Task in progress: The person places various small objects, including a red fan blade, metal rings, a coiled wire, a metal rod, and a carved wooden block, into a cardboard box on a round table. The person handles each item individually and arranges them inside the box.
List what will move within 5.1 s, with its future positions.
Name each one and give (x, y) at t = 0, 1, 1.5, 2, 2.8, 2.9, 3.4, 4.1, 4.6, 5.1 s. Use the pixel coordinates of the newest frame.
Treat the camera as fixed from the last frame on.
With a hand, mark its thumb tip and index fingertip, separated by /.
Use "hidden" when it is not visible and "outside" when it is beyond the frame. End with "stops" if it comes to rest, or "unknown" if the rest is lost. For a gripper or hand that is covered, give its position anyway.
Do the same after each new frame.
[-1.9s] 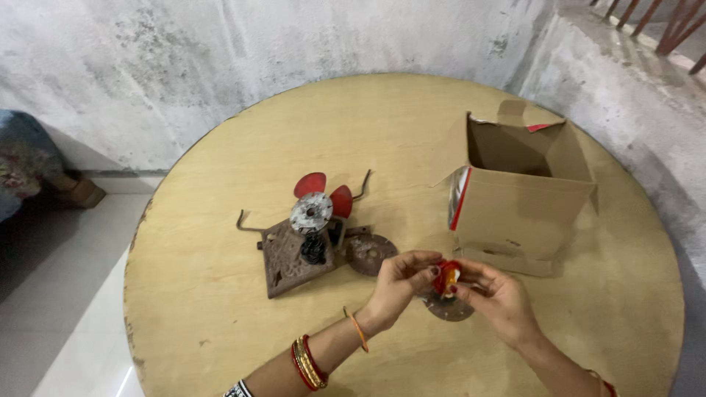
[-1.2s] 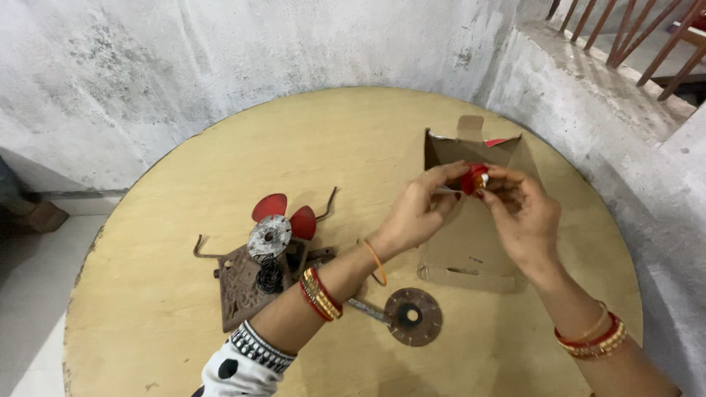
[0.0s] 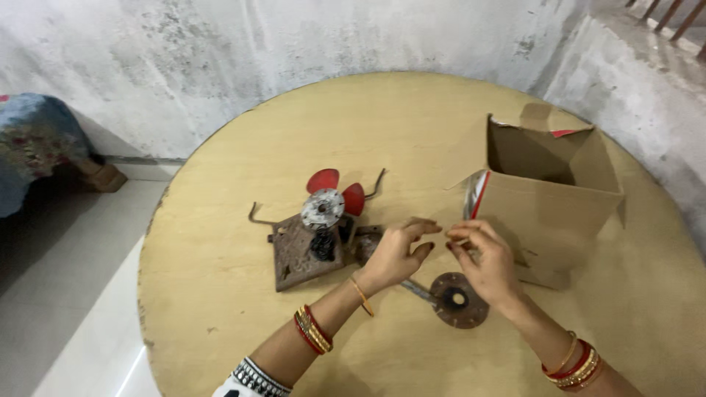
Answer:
rusty cutting disc with red centre: (372, 244) (375, 260) (394, 266) (421, 279) (480, 255) (499, 237) (554, 176) hidden hidden hidden
left hand: (427, 248)/(438, 229) (375, 285)/(374, 278) (375, 270)/(380, 259) (387, 270)/(390, 265) (432, 246)/(437, 241) (445, 227)/(450, 224) (495, 163)/(503, 165) (496, 181)/(511, 183) (444, 277)/(449, 271) (427, 293)/(431, 266)
right hand: (451, 245)/(449, 233) (400, 283)/(395, 270) (428, 266)/(426, 247) (460, 279)/(449, 272) (520, 261)/(512, 242) (537, 241)/(529, 226) (589, 193)/(589, 186) (581, 206)/(581, 201) (488, 287)/(481, 275) (487, 320)/(478, 280)

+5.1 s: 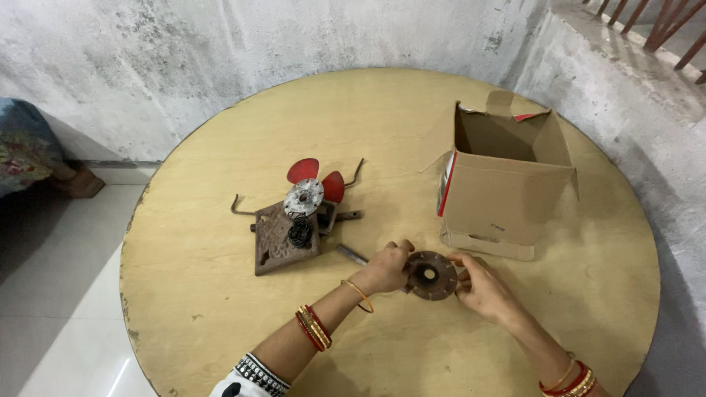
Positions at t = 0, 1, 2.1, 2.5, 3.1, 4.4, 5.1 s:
rusty cutting disc with black centre: (430, 275) (432, 270) (439, 263) (468, 227) (514, 147) hidden hidden
left hand: (405, 273)/(409, 248) (410, 260)/(411, 244) (409, 259)/(411, 239) (429, 224)/(433, 206) (473, 143)/(472, 130) (408, 249)/(413, 222) (353, 267)/(354, 246)
right hand: (461, 294)/(452, 258) (457, 287)/(452, 260) (467, 270)/(461, 254) (504, 240)/(496, 216) (573, 177)/(557, 160) (445, 241)/(436, 225) (375, 258)/(367, 248)

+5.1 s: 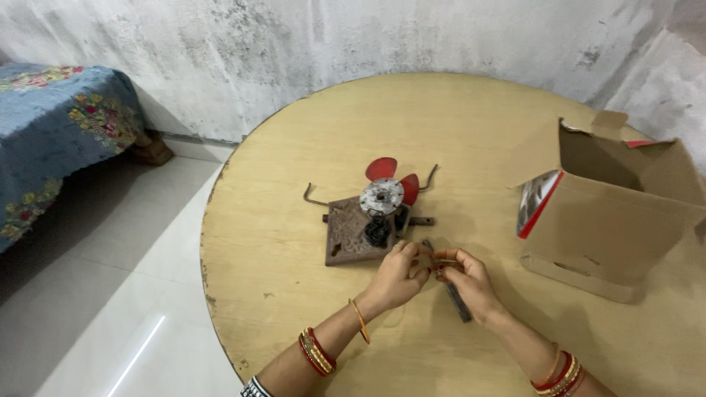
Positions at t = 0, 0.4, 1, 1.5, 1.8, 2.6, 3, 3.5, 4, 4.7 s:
coiled black wire: (377, 230) (378, 236) (382, 231) (404, 233) (448, 232) (599, 192) hidden hidden hidden hidden
left hand: (423, 272)/(426, 252) (383, 252)/(382, 227) (381, 245)/(374, 221) (394, 243)/(398, 221) (435, 242)/(439, 215) (574, 198)/(579, 180) (580, 192)/(584, 159) (537, 232)/(543, 190) (415, 211)/(406, 187) (364, 195)/(355, 187)
right hand: (443, 267)/(434, 255) (415, 249)/(408, 234) (407, 241)/(402, 221) (427, 247)/(421, 225) (466, 245)/(462, 223) (619, 215)/(622, 193) (637, 213)/(644, 185) (561, 230)/(560, 204) (448, 231)/(441, 211) (405, 199)/(401, 189)

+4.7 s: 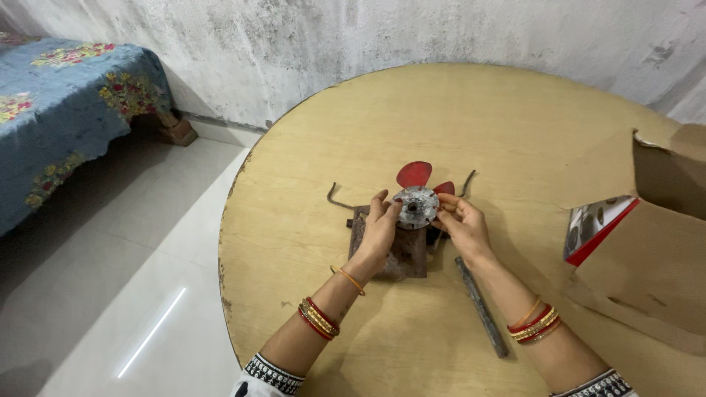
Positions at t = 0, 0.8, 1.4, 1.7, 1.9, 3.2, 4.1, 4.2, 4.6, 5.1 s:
silver cutting disc: (415, 207) (439, 213) (522, 225) (614, 231) (683, 236) hidden hidden hidden hidden hidden
flat grey metal rod: (482, 307) (482, 307) (482, 307) (482, 307) (482, 307) (482, 307) (480, 313) (484, 311) (509, 323) (550, 341)
left hand: (396, 203)/(386, 191) (422, 214)/(413, 195) (479, 218)/(467, 194) (539, 217)/(529, 190) (597, 219)/(587, 188) (497, 200)/(495, 195) (468, 265)/(466, 253) (469, 269)/(466, 257) (474, 274)/(474, 266) (486, 285)/(488, 269)
right hand: (440, 209)/(436, 197) (467, 220)/(466, 201) (545, 234)/(545, 210) (635, 249)/(639, 224) (705, 254)/outside (565, 250)/(555, 234) (473, 324)/(477, 299) (485, 330)/(485, 301) (512, 330)/(513, 312) (549, 341)/(546, 317)

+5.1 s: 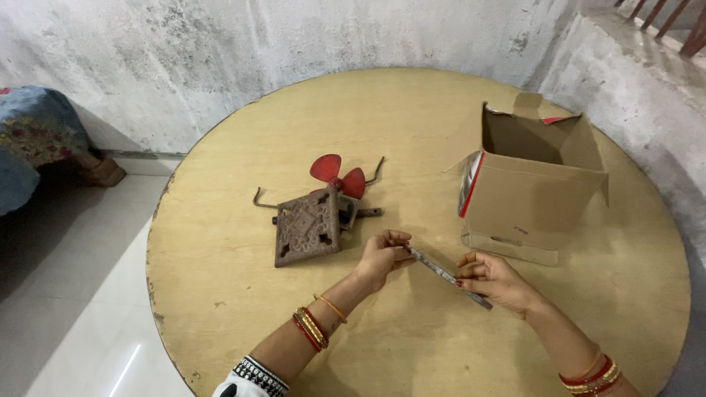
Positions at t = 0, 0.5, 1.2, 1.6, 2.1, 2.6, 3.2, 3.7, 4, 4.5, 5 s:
flat grey metal rod: (448, 277) (454, 272) (492, 208) (535, 159) (543, 150) (523, 146) hidden hidden hidden hidden hidden
left hand: (407, 252)/(407, 239) (408, 251)/(408, 237) (434, 201)/(432, 188) (476, 145)/(473, 132) (509, 141)/(500, 134) (508, 141)/(507, 134) (496, 156)/(504, 133) (475, 187)/(478, 161) (416, 213)/(413, 187) (302, 213)/(290, 198) (295, 219)/(283, 213)
right hand: (460, 285)/(457, 267) (479, 276)/(475, 260) (543, 225)/(539, 215) (580, 185)/(584, 179) (569, 165)/(577, 153) (531, 162)/(528, 140) (525, 155)/(523, 138) (484, 176)/(484, 169) (422, 208)/(417, 199) (340, 238)/(344, 227) (341, 243)/(344, 229)

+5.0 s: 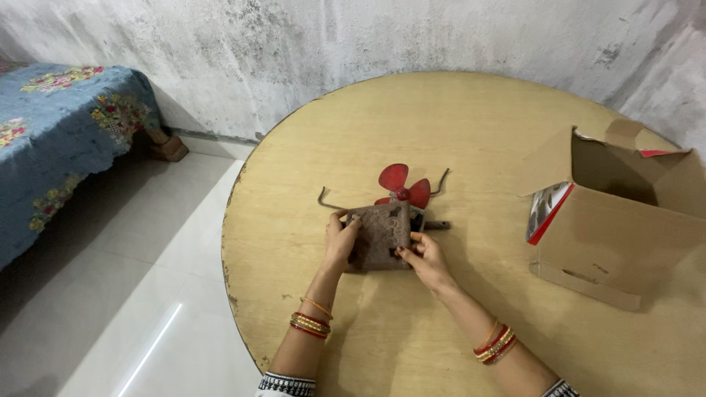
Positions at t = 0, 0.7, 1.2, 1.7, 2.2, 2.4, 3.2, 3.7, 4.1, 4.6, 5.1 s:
carved brown square block: (377, 236) (447, 269) (480, 302) (475, 301) (475, 301) (475, 301) (475, 301) (475, 301) (475, 301) (480, 308) (486, 325)
small black plastic piece: (416, 222) (416, 222) (416, 222) (416, 222) (424, 238) (431, 241) (592, 197) hidden hidden hidden hidden
small grey square tray: (416, 219) (416, 219) (416, 219) (416, 219) (409, 231) (414, 234) stops
left hand: (358, 221)/(345, 212) (431, 266)/(419, 244) (466, 298)/(454, 275) (434, 276)/(415, 247) (419, 261)/(406, 239) (420, 262)/(409, 238) (525, 228)/(526, 188) (559, 215)/(563, 176) (495, 227)/(505, 205) (442, 261)/(457, 259) (456, 244)/(459, 242)
right hand: (401, 249)/(405, 236) (480, 285)/(477, 269) (513, 317)/(510, 303) (469, 260)/(469, 246) (433, 239)/(423, 221) (440, 242)/(428, 223) (558, 228)/(573, 204) (591, 232)/(626, 195) (517, 244)/(508, 225) (475, 268)/(472, 261) (480, 286)/(481, 277)

